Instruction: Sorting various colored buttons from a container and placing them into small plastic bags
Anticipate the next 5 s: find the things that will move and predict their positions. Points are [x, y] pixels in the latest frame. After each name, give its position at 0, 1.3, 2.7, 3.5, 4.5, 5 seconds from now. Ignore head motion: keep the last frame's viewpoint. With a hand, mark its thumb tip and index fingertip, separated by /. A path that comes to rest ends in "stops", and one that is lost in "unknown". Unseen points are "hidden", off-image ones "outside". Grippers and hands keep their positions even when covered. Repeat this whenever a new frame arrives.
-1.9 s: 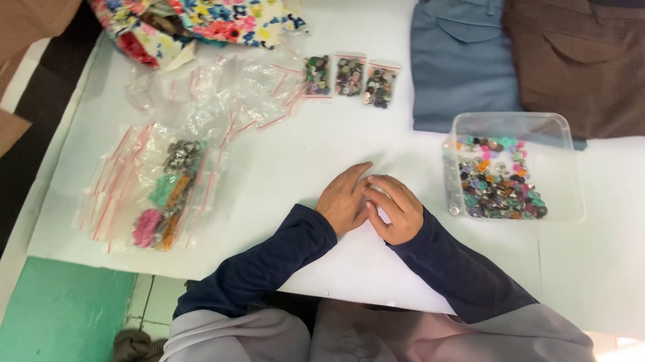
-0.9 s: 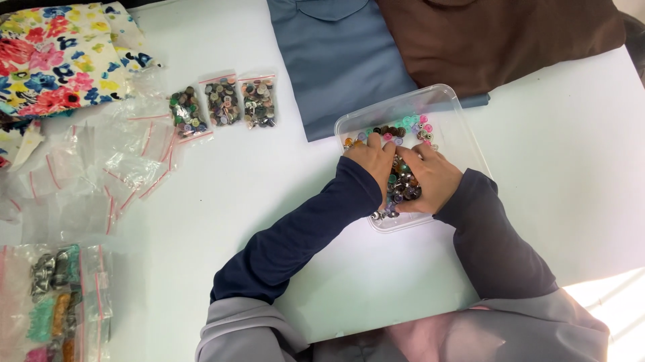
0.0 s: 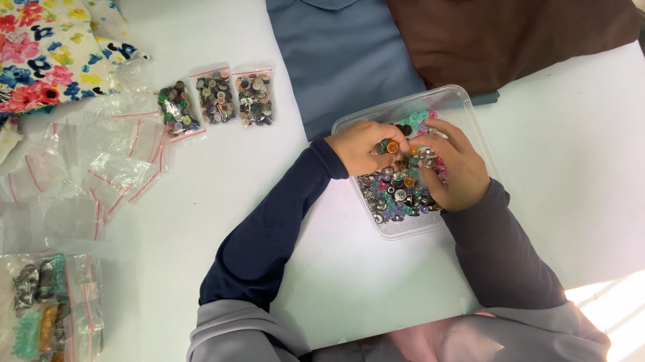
translucent teal button: hidden hidden hidden hidden [290, 192] [273, 195]
left hand: [394, 160]/[404, 150] [396, 151]/[395, 148] [383, 157]/[381, 157] [385, 179]/[389, 171] [293, 195]/[290, 190] [273, 202]/[271, 194]
right hand: [425, 158]/[414, 142] [417, 158]/[411, 150] [409, 181]/[411, 167] [411, 174]/[415, 166] [290, 250]/[286, 241] [293, 192]/[296, 182]

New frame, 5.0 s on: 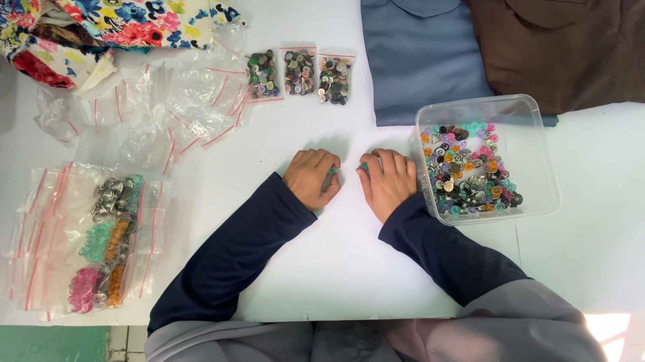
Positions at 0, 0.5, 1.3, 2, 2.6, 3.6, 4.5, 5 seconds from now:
translucent teal button: [364, 168] [367, 164] [358, 163] [350, 162] stops
translucent teal button: hidden hidden hidden hidden hidden [280, 171] [276, 178] [300, 172]
left hand: [335, 176]/[336, 167] [335, 173]/[340, 161] [415, 170]/[418, 152] [432, 144]/[434, 158] [468, 132]/[462, 128] [284, 170]/[285, 166] [281, 175]/[281, 167] [298, 176]/[293, 158]
right hand: [358, 169]/[363, 160] [360, 168]/[367, 156] [463, 169]/[447, 158] [451, 166]/[452, 155] [472, 138]/[480, 147] [322, 200]/[323, 193] [326, 169]/[330, 156] [333, 166]/[338, 161]

